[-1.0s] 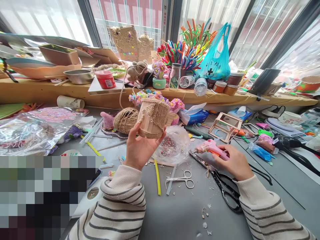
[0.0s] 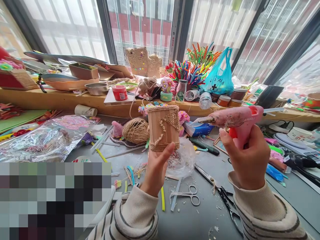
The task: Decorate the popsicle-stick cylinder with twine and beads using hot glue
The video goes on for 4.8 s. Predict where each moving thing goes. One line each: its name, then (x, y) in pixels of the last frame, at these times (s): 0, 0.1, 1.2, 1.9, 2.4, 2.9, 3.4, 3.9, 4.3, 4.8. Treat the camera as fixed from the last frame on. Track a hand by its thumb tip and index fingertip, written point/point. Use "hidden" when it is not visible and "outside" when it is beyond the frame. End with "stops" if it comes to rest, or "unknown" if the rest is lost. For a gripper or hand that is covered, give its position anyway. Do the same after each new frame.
twine-decorated popsicle-stick cylinder: (164, 128) (167, 130) (174, 136) (173, 136) stops
pink hot glue gun: (238, 121) (240, 122) (238, 125) (238, 125) (238, 125) (237, 125) (233, 126) (234, 127) (236, 127) (238, 129)
left hand: (174, 142)/(160, 124) (178, 144)/(163, 126) (186, 150)/(170, 130) (185, 149)/(170, 129) (185, 149)/(169, 130) (184, 148)/(168, 129) (182, 147)/(168, 131) (182, 148)/(167, 132) (182, 149)/(168, 131) (180, 149)/(164, 132)
right hand: (220, 132)/(232, 134) (223, 132)/(239, 139) (221, 135)/(235, 140) (222, 135)/(238, 144) (221, 135)/(238, 144) (221, 135)/(238, 146) (221, 135)/(235, 144) (221, 136)/(233, 143) (221, 135)/(236, 146) (223, 137)/(237, 150)

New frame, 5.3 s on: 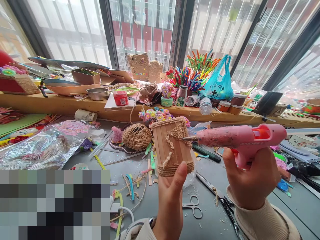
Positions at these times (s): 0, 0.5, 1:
pink hot glue gun: (242, 139) (244, 141) (248, 146)
right hand: (225, 147)/(237, 157) (226, 147)/(238, 158) (228, 149)/(255, 132)

